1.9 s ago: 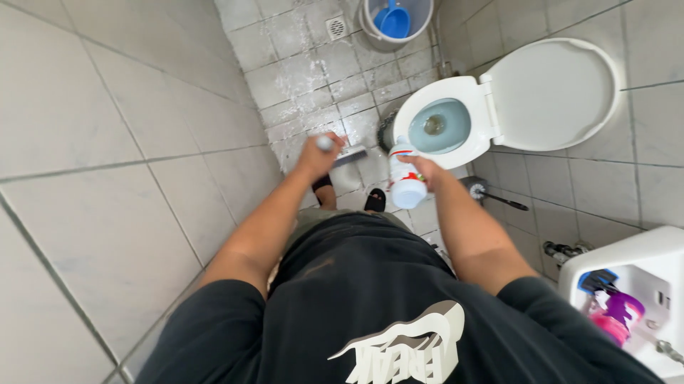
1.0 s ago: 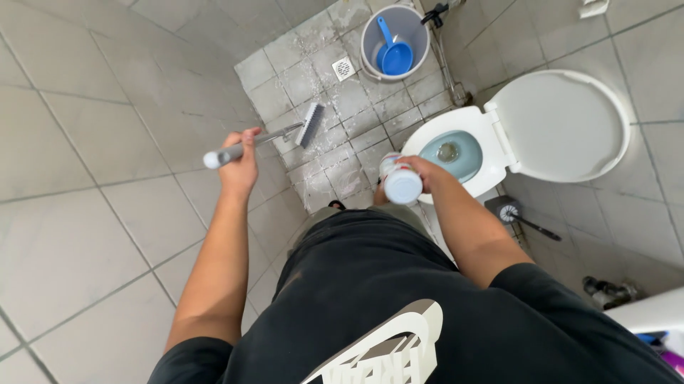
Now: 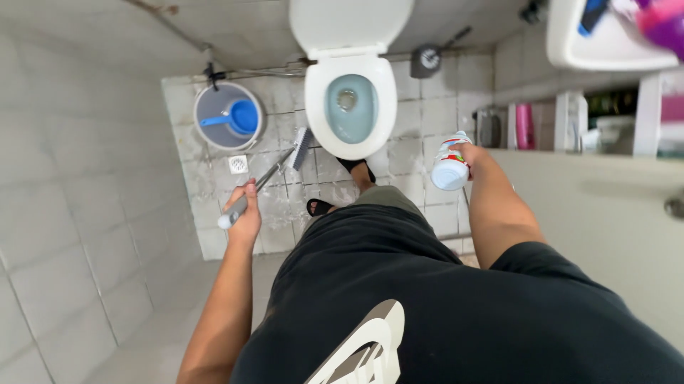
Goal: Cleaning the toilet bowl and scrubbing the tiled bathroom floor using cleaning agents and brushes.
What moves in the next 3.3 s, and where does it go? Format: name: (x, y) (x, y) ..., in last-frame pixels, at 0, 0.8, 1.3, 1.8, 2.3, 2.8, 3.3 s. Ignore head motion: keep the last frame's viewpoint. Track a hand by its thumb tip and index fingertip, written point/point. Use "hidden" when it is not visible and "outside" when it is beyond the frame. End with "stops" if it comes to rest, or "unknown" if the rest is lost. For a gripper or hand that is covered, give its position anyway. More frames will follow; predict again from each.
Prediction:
long-handled grey floor brush: (269, 174) (291, 171) (277, 179) (233, 228) (177, 300) (141, 312) (59, 198)
white cleaner bottle with red label: (452, 162) (480, 141) (621, 15) outside hidden hidden hidden
left hand: (251, 185)/(255, 183) (273, 165)/(276, 168) (260, 175)/(263, 183) (219, 240)/(232, 239) (158, 315)/(173, 307) (121, 339)/(132, 329) (36, 194)/(55, 202)
right hand: (448, 148)/(450, 154) (467, 153)/(482, 141) (606, 30)/(669, 7) (601, 20)/(617, 8) (379, 79)/(377, 69) outside outside

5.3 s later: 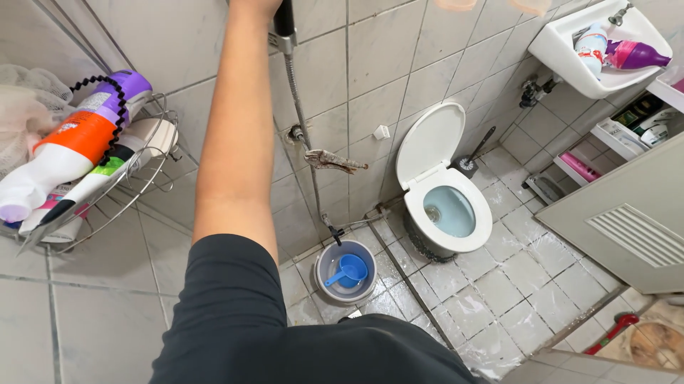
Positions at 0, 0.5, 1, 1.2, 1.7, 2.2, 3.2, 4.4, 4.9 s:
long-handled grey floor brush: hidden hidden outside outside outside outside outside (502, 308) (513, 291)
black handheld shower head: hidden hidden hidden (522, 148) (518, 267) (441, 301) (427, 307) (275, 346) (383, 341)

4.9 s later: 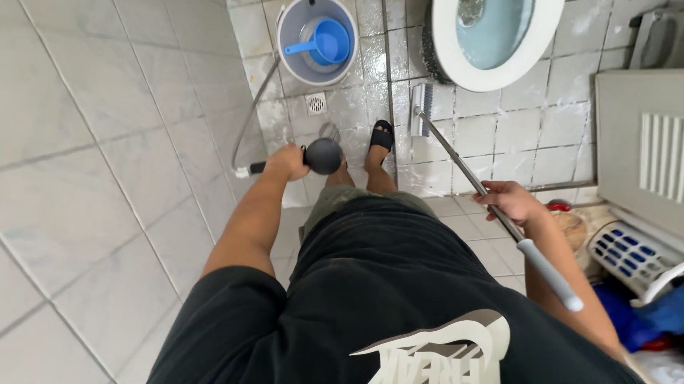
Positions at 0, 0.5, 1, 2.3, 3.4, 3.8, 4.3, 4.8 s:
long-handled grey floor brush: (468, 174) (468, 169) (460, 160) (434, 169) (406, 223) (461, 191) (573, 205) outside
black handheld shower head: (308, 159) (272, 135) (277, 49) outside outside stops
left hand: (303, 168)/(297, 160) (276, 147)/(268, 143) (281, 72)/(268, 70) outside (403, 39)/(414, 34) (444, 113)/(455, 108) (522, 129)/(530, 122) (572, 70)/(574, 63)
right hand: (482, 199)/(480, 186) (477, 188)/(479, 177) (472, 177)/(472, 166) (444, 183)/(443, 174) (366, 290)/(379, 274) (419, 244)/(414, 243) (529, 265)/(537, 253) (649, 233)/(643, 260)

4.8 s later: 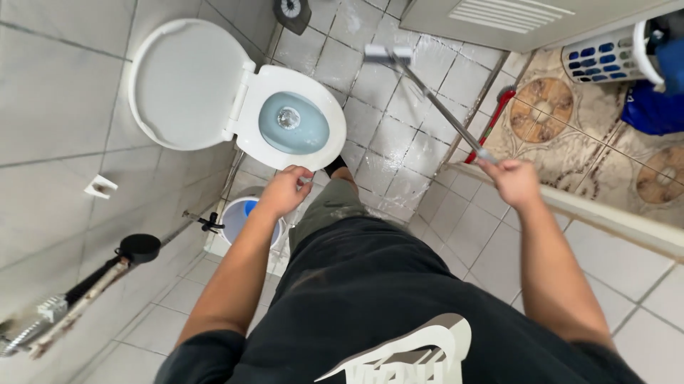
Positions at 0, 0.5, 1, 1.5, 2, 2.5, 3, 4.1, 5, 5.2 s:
long-handled grey floor brush: (438, 105) (438, 103) (402, 69) (358, 46) (359, 59) (334, 43) (313, 46) outside outside outside
left hand: (308, 183)/(307, 174) (293, 162)/(287, 155) (316, 203)/(307, 200) (337, 225)/(326, 223) (334, 227)/(324, 226) (312, 221)/(305, 219) (293, 201)/(288, 198) (275, 184)/(269, 184) (288, 170)/(280, 173) (284, 178)/(276, 181)
right hand: (478, 166)/(496, 187) (500, 163)/(525, 168) (478, 84)/(488, 83) (414, 72)/(422, 68) (421, 100)/(434, 92) (401, 74)/(415, 72) (375, 82)/(388, 79) (437, 55)/(444, 57) outside outside

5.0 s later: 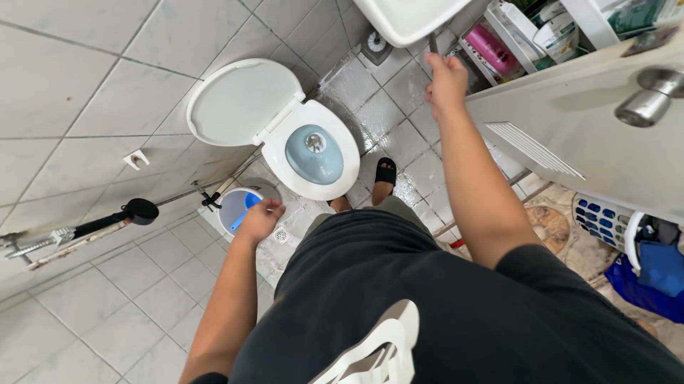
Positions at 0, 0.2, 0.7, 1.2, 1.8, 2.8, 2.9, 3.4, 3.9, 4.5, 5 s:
long-handled grey floor brush: (433, 46) (425, 63) (414, 128) (412, 201) (485, 243) (494, 243) (480, 247) (447, 236) (439, 254) (410, 298) (405, 265)
left hand: (284, 210)/(278, 207) (278, 215)/(272, 212) (273, 213)/(269, 208) (281, 188)/(280, 179) (282, 194)/(280, 184) (320, 214)/(315, 203) (316, 216)/(312, 206) (307, 214)/(303, 204) (304, 190)/(304, 180) (358, 249)/(360, 239) (377, 265)/(376, 253)
right hand: (431, 60)/(438, 75) (408, 86)/(419, 98) (418, 174)/(429, 186) (403, 265)/(410, 276) (442, 299)/(447, 309) (494, 273)/(496, 285) (476, 285)/(481, 297) (429, 289)/(434, 297) (379, 307)/(377, 316) (348, 311)/(341, 320) (348, 278)/(384, 259)

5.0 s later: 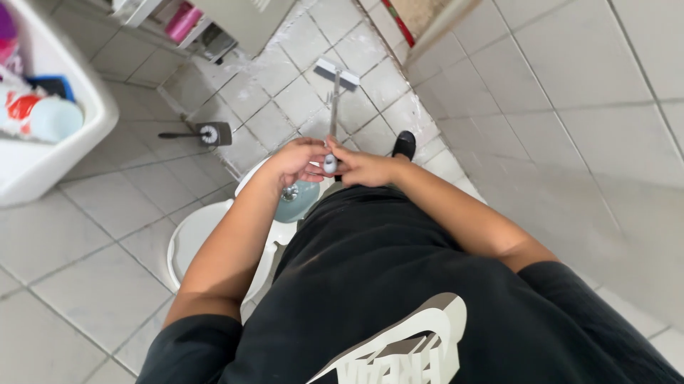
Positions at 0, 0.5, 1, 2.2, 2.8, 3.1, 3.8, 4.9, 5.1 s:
long-handled grey floor brush: (333, 112) (282, 123) (326, 58) (385, 30) (321, 144) (358, 115) (380, 107) (349, 145) (365, 144)
left hand: (328, 145)/(327, 143) (248, 177)/(243, 174) (281, 118)/(277, 121) (365, 79)/(365, 91) outside (320, 19)/(328, 23) outside (286, 1)/(286, 3) (267, 4)/(265, 1)
right hand: (344, 177)/(330, 135) (421, 122)/(418, 103) (500, 179)/(497, 180) (386, 73)/(385, 78) (279, 193)/(286, 197) (308, 175)/(316, 183) (342, 139)/(324, 158) (328, 181)/(318, 196) (351, 176)/(340, 196)

